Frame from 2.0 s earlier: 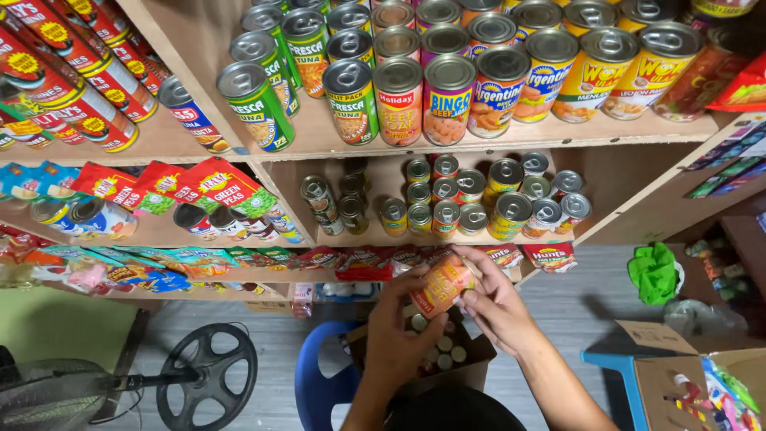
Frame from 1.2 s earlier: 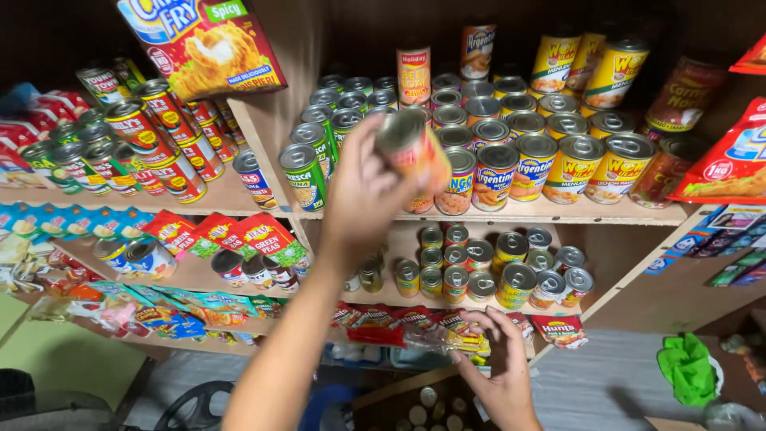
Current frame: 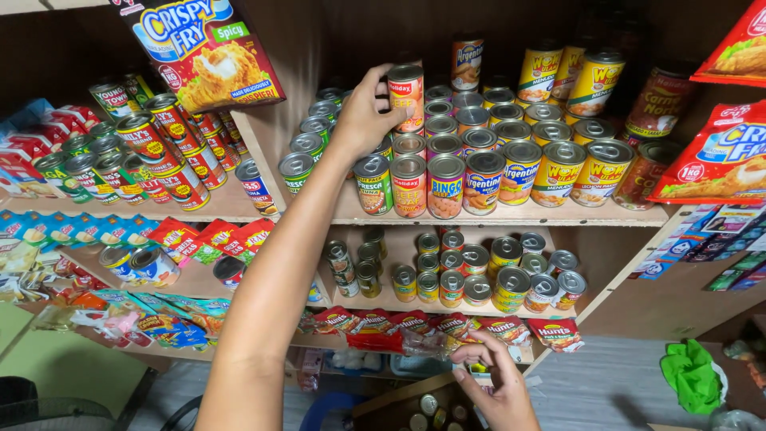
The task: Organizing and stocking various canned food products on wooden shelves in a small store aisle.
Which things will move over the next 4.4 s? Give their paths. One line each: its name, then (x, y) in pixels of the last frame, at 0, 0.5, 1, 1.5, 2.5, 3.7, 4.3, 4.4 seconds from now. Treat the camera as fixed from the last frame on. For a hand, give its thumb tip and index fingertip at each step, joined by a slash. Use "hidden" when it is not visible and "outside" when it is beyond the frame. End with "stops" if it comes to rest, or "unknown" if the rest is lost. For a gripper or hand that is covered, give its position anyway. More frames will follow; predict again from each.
red Family's sardines can: hidden hidden hidden hidden hidden (334, 375) (240, 318) (238, 308)
left hand: (411, 112)/(395, 67) (412, 110)/(392, 65) (386, 298)/(380, 288) outside outside (340, 410)/(315, 390) (237, 342)/(218, 313) (229, 332)/(212, 309)
right hand: (457, 375)/(471, 332) (454, 382)/(465, 338) (444, 383)/(443, 369) outside (464, 424)/(460, 411) (349, 356)/(342, 343) (258, 309)/(267, 295) (253, 306)/(264, 290)

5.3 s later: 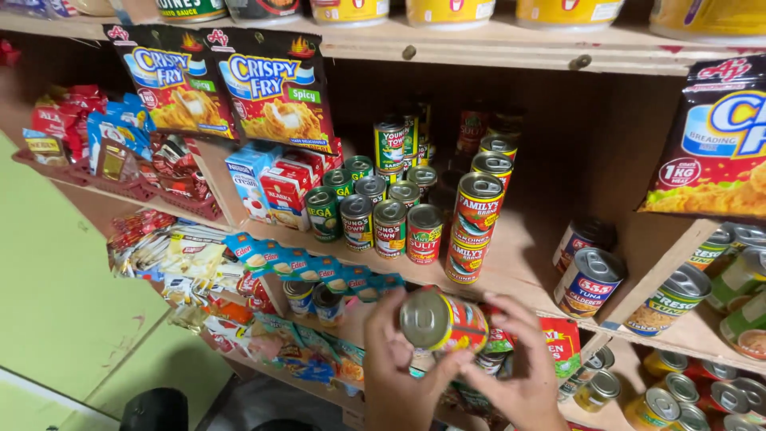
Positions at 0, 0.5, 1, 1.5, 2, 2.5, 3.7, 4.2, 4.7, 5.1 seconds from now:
red Family's sardines can: (444, 323) (482, 134) (510, 98) (506, 104) (527, 116) hidden hidden hidden hidden hidden
left hand: (466, 352)/(404, 291) (493, 156)/(453, 86) (524, 98)/(512, 75) (515, 113)/(503, 103) (483, 141)/(461, 107) outside outside outside outside outside
right hand: (460, 361)/(497, 318) (487, 304)/(506, 280) (489, 300)/(505, 278) (486, 301)/(502, 278) (491, 302)/(503, 284) outside outside outside outside outside

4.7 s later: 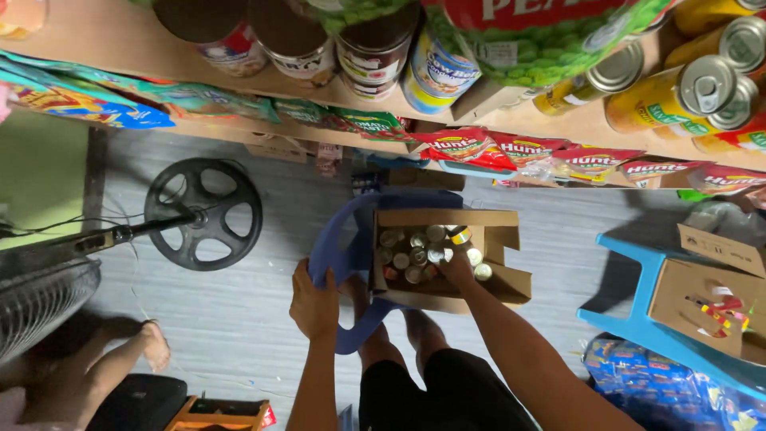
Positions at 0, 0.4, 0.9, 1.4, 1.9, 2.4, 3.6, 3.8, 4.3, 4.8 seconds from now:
short yellow can: (460, 233) (475, 247) (494, 263) (596, 334) (665, 396) outside outside stops
left hand: (330, 272)/(306, 261) (332, 268)/(310, 261) (342, 271)/(311, 253) (577, 337)/(548, 272) (596, 356)/(590, 316) (555, 333)/(549, 285) (439, 322)/(430, 304) (432, 331)/(422, 301) (424, 330)/(415, 309) (428, 332)/(419, 308)
right hand: (438, 260)/(445, 244) (445, 238)/(445, 228) (480, 269)/(485, 263) (581, 327)/(560, 301) (632, 383)/(637, 333) outside (522, 276)/(524, 276) (468, 284)/(472, 268) (440, 246)/(448, 228) (453, 244)/(467, 223)

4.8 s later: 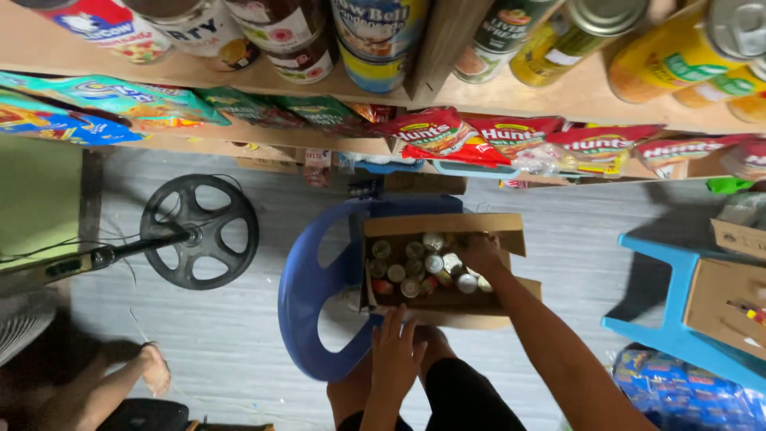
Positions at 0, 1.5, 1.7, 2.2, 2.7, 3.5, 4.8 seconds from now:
small white Century tuna can: hidden hidden hidden hidden hidden (435, 265) (728, 360)
left hand: (423, 342)/(412, 316) (549, 362)/(527, 310) (528, 356)/(504, 306) (470, 322)/(460, 301) (423, 338)/(414, 302) (415, 337)/(407, 314) outside/(587, 338)
right hand: (453, 243)/(468, 220) outside outside outside (459, 288)/(460, 267) (432, 275)/(434, 256) (714, 402)/outside

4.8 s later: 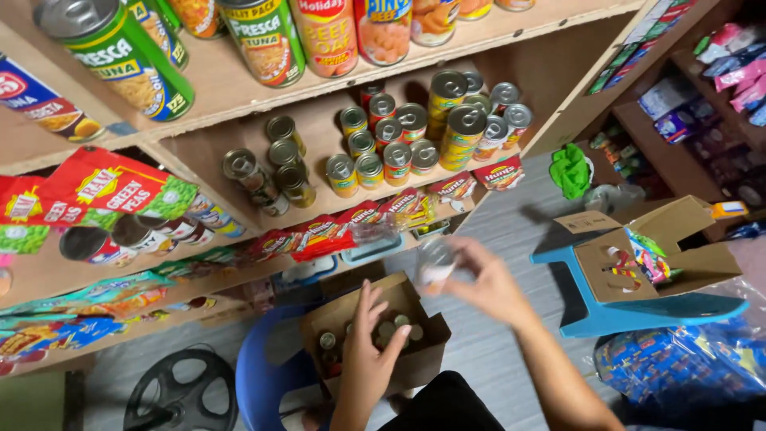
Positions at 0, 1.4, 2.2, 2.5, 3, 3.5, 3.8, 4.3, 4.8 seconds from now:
small white Century tuna can: hidden hidden hidden hidden hidden hidden (393, 323) (388, 314) (506, 178)
left hand: (408, 329)/(367, 281) (324, 331)/(311, 318) (355, 345)/(353, 344) (376, 376)/(366, 360) (378, 386)/(366, 359) (374, 387)/(365, 360) (370, 371)/(359, 353) (390, 337)/(372, 316) (372, 336)/(354, 311)
right hand: (440, 286)/(444, 242) (474, 18)/(470, 7) (509, 191)/(506, 192) (411, 316)/(408, 310) (412, 340)/(403, 319) (414, 331)/(410, 327) (406, 331)/(398, 311) (405, 315)/(393, 287) (505, 192)/(526, 149)

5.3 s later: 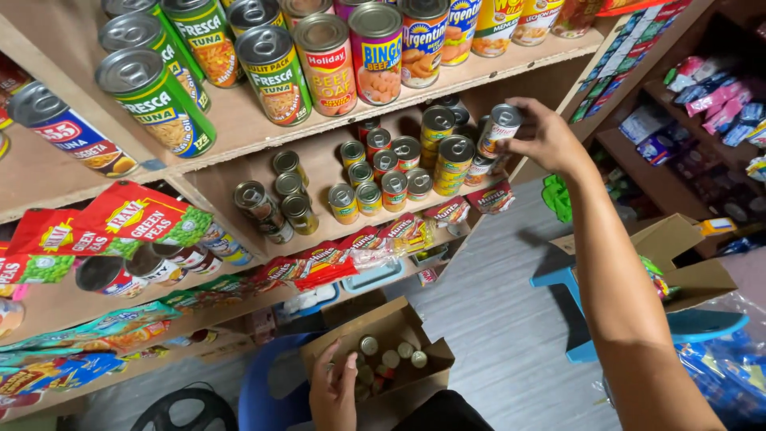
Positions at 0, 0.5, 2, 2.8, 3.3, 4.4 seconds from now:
small white Century tuna can: (498, 131) (490, 126) (465, 108) stops
left hand: (351, 360)/(337, 344) (343, 354)/(331, 342) (348, 354)/(344, 347) (370, 427)/(357, 400) (359, 423)/(351, 404) (383, 363)/(371, 340)
right hand: (504, 146)/(507, 104) (497, 140)/(496, 102) (489, 149)/(492, 129) (383, 389)/(385, 383) (379, 386)/(373, 373) (398, 339)/(393, 311)

